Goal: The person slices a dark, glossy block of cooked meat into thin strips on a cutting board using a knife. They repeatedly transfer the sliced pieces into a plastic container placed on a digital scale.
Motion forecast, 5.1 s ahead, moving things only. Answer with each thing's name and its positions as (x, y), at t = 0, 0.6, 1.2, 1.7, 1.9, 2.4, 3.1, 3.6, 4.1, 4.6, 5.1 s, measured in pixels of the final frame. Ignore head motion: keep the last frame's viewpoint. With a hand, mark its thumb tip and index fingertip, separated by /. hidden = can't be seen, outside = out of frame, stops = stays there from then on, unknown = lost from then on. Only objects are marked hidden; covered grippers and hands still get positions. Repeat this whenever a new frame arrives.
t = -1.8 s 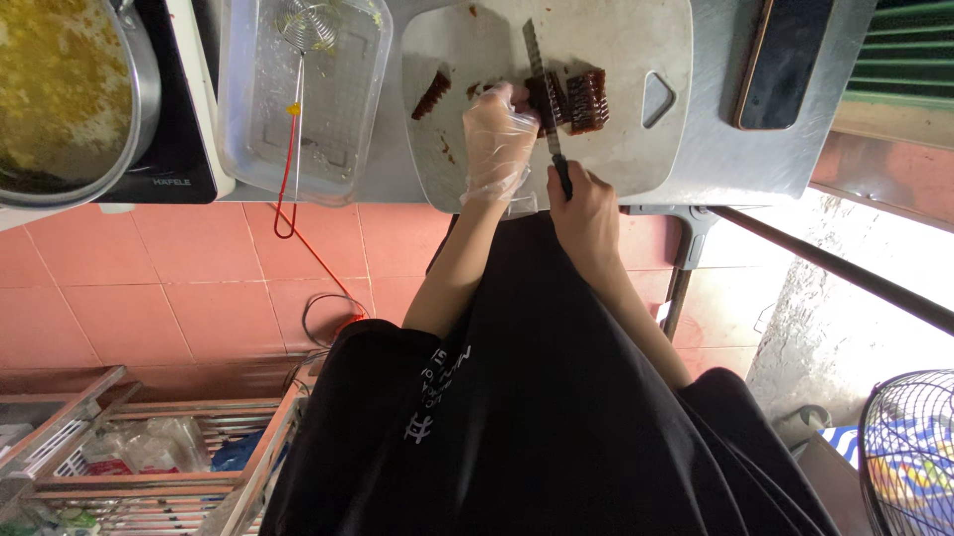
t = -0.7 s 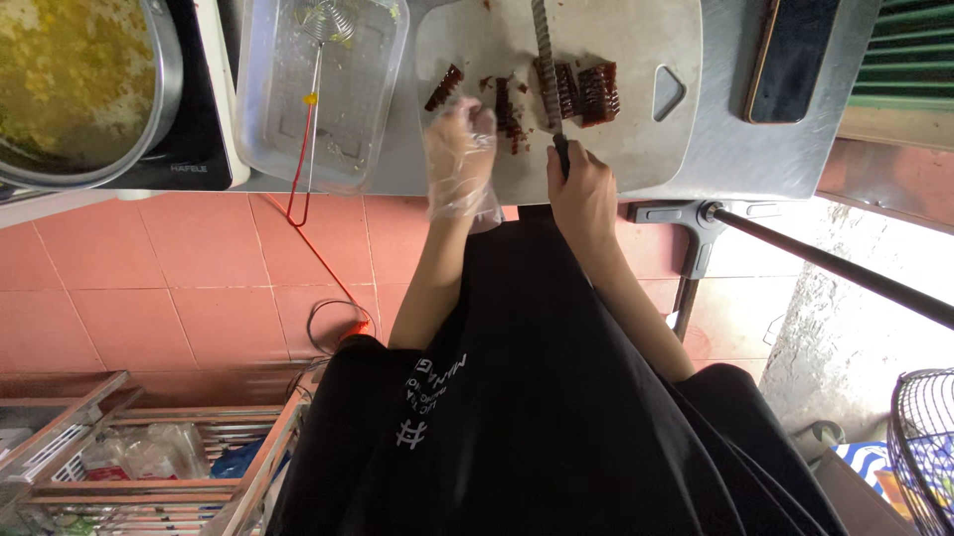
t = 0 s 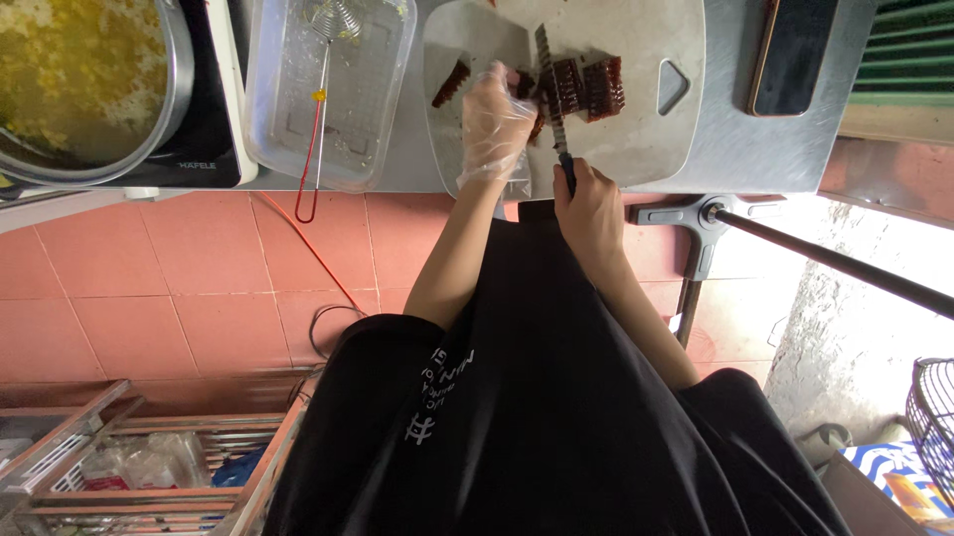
crinkle-cut knife with black handle: (556, 113) (560, 116) (493, 118) (487, 109) (483, 97) (564, 92) (536, 123) (505, 138) (513, 65) outside outside
pile of dark glossy meat slices: (577, 88) (577, 88) (577, 88) (577, 88) (577, 88) (566, 95) (520, 94) (485, 87) outside outside outside
small dark ridged meat strip: (450, 83) (452, 74) (468, 90) (471, 90) (475, 91) (519, 83) hidden hidden hidden hidden hidden
left hand: (510, 99)/(510, 86) (457, 70)/(447, 64) (475, 102)/(466, 93) (469, 102)/(462, 86) (468, 101)/(460, 89) (511, 92)/(508, 86) (550, 75)/(491, 103) (518, 94)/(478, 115) outside outside (488, 55)/(482, 25)
right hand: (557, 168)/(570, 177) (557, 174)/(570, 183) (509, 172)/(524, 173) (504, 166)/(523, 164) (500, 152)/(519, 154) (562, 143)/(568, 153) (533, 171)/(542, 172) (506, 183)/(514, 187) (521, 123)/(535, 118) outside (616, 69)/(613, 60)

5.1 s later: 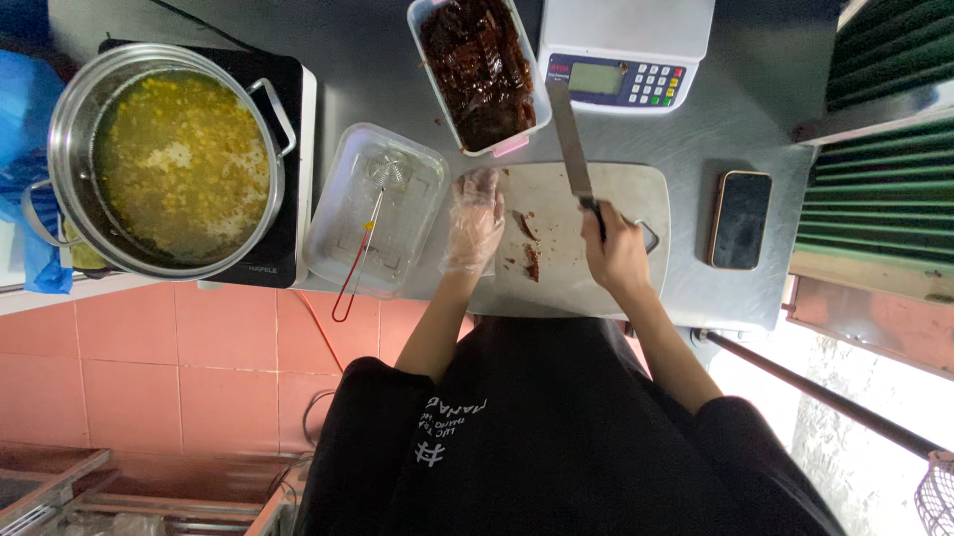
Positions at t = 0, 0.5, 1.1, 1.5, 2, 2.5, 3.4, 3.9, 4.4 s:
crinkle-cut knife with black handle: (577, 165) (534, 279) (510, 153) (600, 183) (588, 256) (573, 261) hidden hidden hidden
left hand: (498, 194)/(495, 174) (518, 237)/(513, 207) (491, 91)/(484, 61) (500, 99)/(491, 72) (503, 53)/(490, 48) (435, 36)/(424, 44) (460, 91)/(457, 64) (514, 74)/(472, 78) (528, 91)/(479, 65)
right hand: (589, 216)/(588, 209) (541, 317)/(546, 305) (518, 208)/(528, 194) (594, 202)/(597, 208) (578, 269)/(577, 283) (567, 278)/(571, 284) unknown

